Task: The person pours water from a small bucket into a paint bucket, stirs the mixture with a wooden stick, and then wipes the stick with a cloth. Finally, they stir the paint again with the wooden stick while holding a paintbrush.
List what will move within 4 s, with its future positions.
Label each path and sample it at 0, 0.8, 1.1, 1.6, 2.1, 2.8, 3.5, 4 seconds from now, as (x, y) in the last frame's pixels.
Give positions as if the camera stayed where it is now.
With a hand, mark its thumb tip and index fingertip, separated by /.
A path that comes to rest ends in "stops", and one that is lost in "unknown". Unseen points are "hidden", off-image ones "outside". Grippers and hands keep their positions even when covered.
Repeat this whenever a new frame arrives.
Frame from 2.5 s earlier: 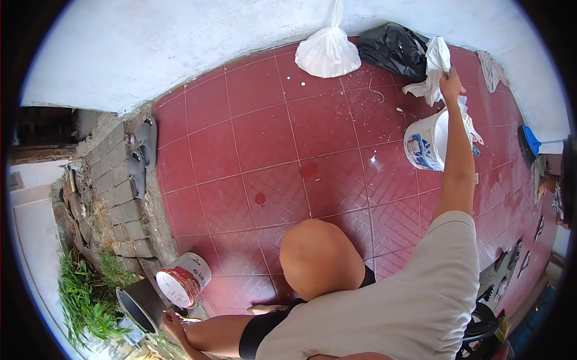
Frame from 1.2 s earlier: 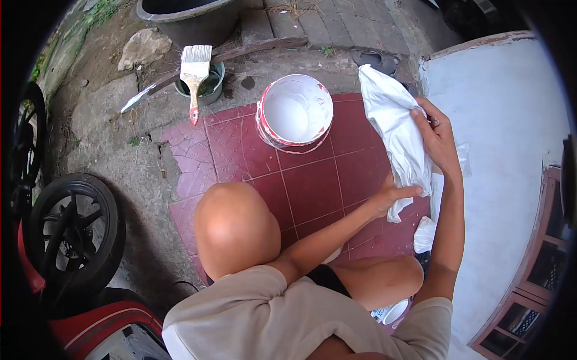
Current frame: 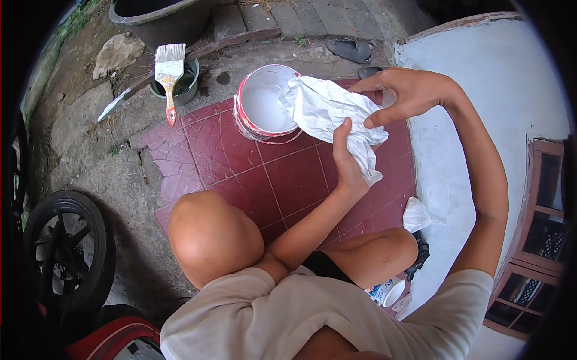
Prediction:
white plastic paint bag: (335, 117) (323, 117) (310, 110) (323, 106) (314, 108) (314, 105) (313, 109) (293, 111)
left hand: (345, 120)/(360, 109) (317, 128)/(329, 109) (307, 121)/(320, 108) (330, 135)/(332, 125) (357, 146)/(345, 121) (350, 134)/(365, 142) (360, 131)/(365, 121) (320, 114)/(322, 103)
right hand: (373, 126)/(355, 97) (369, 99)/(322, 83) (354, 86)/(318, 82) (333, 70)/(314, 72) (335, 77)/(311, 79) (335, 69)/(313, 75) (328, 77)/(311, 82) (332, 117)/(305, 97)

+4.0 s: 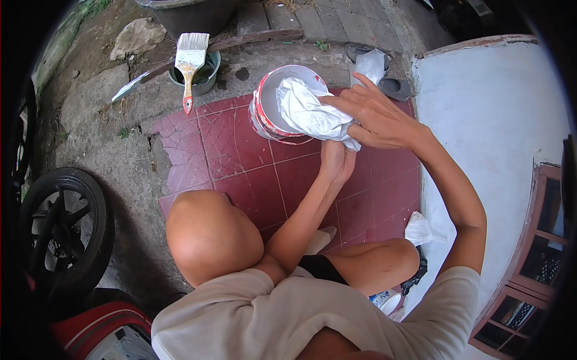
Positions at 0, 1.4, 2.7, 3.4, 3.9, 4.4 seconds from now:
left hand: (339, 119)/(341, 108) (335, 109)/(350, 100) (336, 112)/(334, 91) (328, 108)/(329, 100) (321, 98)/(329, 104) (325, 103)/(336, 112)
right hand: (352, 122)/(328, 99) (354, 128)/(343, 99) (339, 121)/(336, 105) (332, 124)/(335, 111) (328, 139)/(333, 127) (313, 134)/(334, 117)

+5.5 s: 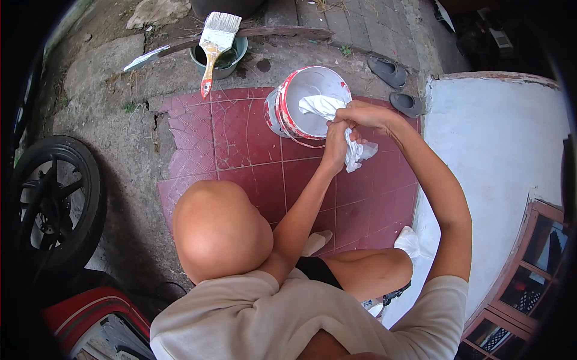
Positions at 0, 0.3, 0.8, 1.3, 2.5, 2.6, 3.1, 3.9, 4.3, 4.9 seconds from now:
white plastic paint bag: (334, 114) (331, 114) (332, 110) (331, 108) (331, 108) (331, 110) (350, 122) (343, 120) (327, 112) (329, 109)
left hand: (348, 119)/(354, 125) (344, 122)/(352, 135) (348, 124)/(358, 137) (352, 126)/(358, 139) (357, 128)/(364, 145) (358, 130)/(364, 145) (366, 137)/(369, 144) (361, 135)/(366, 150) (357, 135)/(364, 147) (362, 135)/(368, 150)
right hand: (335, 117)/(340, 130) (335, 116)/(332, 122) (337, 120)/(340, 127) (335, 114)/(333, 123) (337, 111)/(340, 117) (338, 112)/(341, 114) (335, 103)/(339, 113) (331, 107)/(326, 115) (333, 106)/(332, 107) (326, 117)/(336, 110)

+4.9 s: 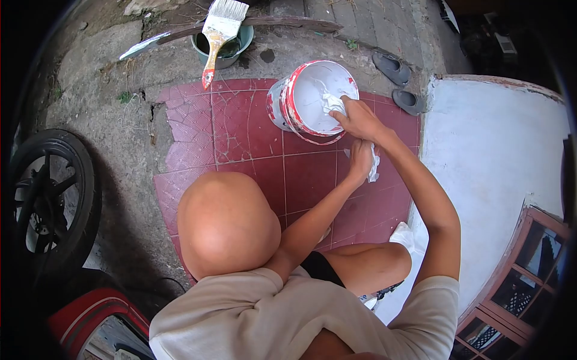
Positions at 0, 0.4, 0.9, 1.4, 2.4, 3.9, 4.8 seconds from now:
right hand: (334, 113)/(343, 107) (337, 107)/(341, 104) (334, 114)/(340, 108) (335, 108)/(340, 105) (332, 111)/(337, 105) (330, 104)/(328, 99) (335, 106)/(331, 100)

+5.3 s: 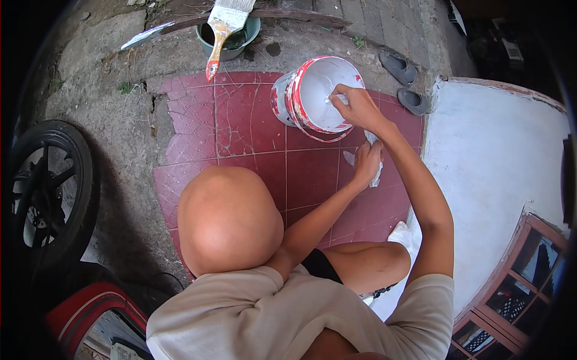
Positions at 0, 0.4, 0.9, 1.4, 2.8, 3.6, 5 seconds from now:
white plastic paint bag: (341, 100) (341, 101) (343, 100) (368, 127) (373, 130) (366, 121) (364, 128)
left hand: (377, 140)/(379, 155) (377, 139)/(379, 155) (378, 142)/(379, 154) (383, 139)/(386, 146) (384, 126)/(376, 117) (381, 142)/(381, 123) (371, 149)/(374, 137)
right hand: (333, 99)/(335, 98) (338, 102)/(340, 99) (338, 101)/(340, 96) (343, 94)/(352, 80) (381, 164)/(378, 155) (378, 150)/(378, 148) (358, 116)/(350, 110)

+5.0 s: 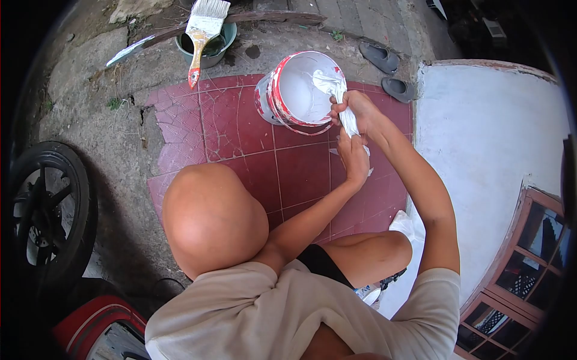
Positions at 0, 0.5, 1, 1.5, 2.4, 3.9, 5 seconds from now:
left hand: (356, 136)/(358, 125) (357, 140)/(356, 125) (357, 142)/(358, 129) (358, 142)/(360, 135) (358, 141)/(358, 132) (365, 142)/(366, 131) (369, 136)/(365, 120)
right hand: (340, 105)/(331, 101) (326, 93)/(323, 98) (323, 93)/(318, 102) (321, 93)/(319, 93) (316, 96)/(314, 90) (325, 85)/(320, 97) (376, 99)/(369, 89)

